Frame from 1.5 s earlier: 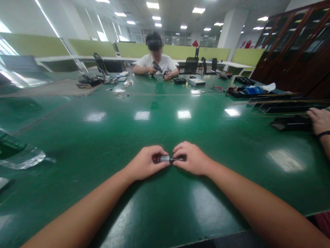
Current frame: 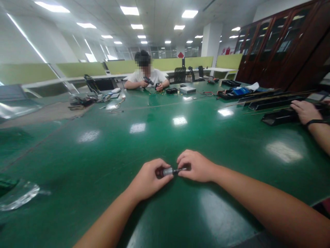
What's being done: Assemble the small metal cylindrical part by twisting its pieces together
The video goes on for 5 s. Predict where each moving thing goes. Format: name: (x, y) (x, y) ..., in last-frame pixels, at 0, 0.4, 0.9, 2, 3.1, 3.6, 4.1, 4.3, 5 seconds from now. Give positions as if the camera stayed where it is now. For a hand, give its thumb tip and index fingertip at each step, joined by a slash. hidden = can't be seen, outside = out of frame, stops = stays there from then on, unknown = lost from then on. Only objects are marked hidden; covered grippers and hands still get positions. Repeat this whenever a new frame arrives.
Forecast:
small dark metal ring piece: (178, 171) (181, 170) (183, 169) (189, 167) (177, 169) (176, 172) stops
right hand: (179, 175)/(179, 172) (182, 174)/(182, 172) (184, 173)/(183, 171) (191, 170)/(189, 168) (179, 177)/(176, 169) (179, 176)/(176, 173) stops

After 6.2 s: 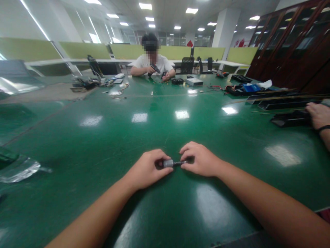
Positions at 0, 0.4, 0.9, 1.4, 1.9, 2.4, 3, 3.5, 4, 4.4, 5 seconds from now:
small dark metal ring piece: (181, 163) (184, 161) (189, 157) (175, 163) (178, 160) (178, 161) (177, 162) (178, 162) (180, 162) (182, 162) (185, 161)
right hand: (183, 166)/(182, 165) (185, 164)/(184, 163) (189, 160)/(188, 158) (175, 168)/(174, 165) (179, 169)/(176, 158) (180, 167)/(177, 161) (180, 166)/(177, 163) (181, 167)/(179, 164) (182, 166)/(181, 164) (184, 165)/(183, 163) (185, 164)/(184, 162)

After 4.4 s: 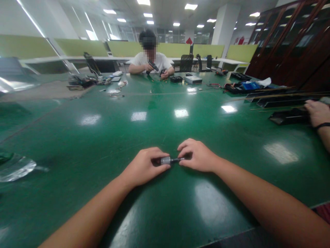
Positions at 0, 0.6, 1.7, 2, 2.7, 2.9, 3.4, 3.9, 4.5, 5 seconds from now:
right hand: (181, 163)/(179, 161) (183, 163)/(181, 160) (177, 162)/(176, 161) (175, 168)/(172, 159) (177, 165)/(174, 158) (177, 164)/(173, 159) (176, 164)/(173, 162) (176, 163)/(174, 162) stops

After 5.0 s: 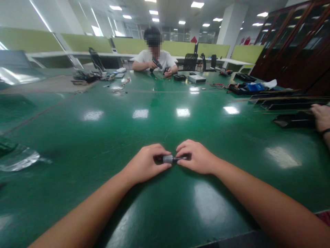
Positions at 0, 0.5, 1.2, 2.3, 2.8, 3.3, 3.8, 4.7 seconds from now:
small dark metal ring piece: (177, 159) (177, 159) (180, 158) (190, 155) (176, 157) stops
right hand: (179, 162)/(177, 161) (179, 164)/(177, 161) (181, 162)/(180, 160) (191, 159)/(189, 156) (175, 164)/(172, 159) (178, 161)/(176, 157) (175, 161)/(174, 160) (178, 163)/(176, 161)

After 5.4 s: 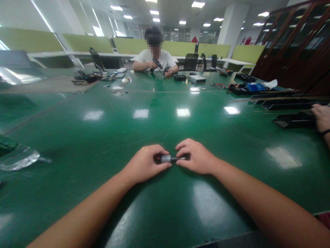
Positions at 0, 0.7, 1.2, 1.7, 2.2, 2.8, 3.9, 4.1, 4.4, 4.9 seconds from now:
small dark metal ring piece: (177, 158) (178, 158) (180, 158) (188, 155) (174, 159) (175, 157) (174, 158) (174, 158) (176, 158) (177, 159)
right hand: (178, 163)/(177, 161) (179, 163)/(179, 161) (181, 162)/(181, 160) (188, 159)/(188, 157) (174, 164)/(172, 160) (178, 163)/(175, 157) (176, 162)/(174, 159) (177, 162)/(175, 160) stops

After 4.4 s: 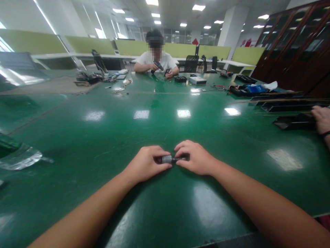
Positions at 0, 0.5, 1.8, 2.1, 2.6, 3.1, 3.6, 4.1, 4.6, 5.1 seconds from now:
small dark metal ring piece: (176, 159) (177, 159) (182, 158) (183, 157) (188, 154) (171, 159) stops
right hand: (178, 163)/(176, 161) (179, 163)/(177, 161) (183, 160)/(182, 160) (184, 160)/(182, 159) (190, 157)/(188, 156) (171, 162)/(170, 161) (175, 165)/(169, 154) (174, 163)/(170, 155) (173, 162)/(171, 160) (174, 162)/(172, 161)

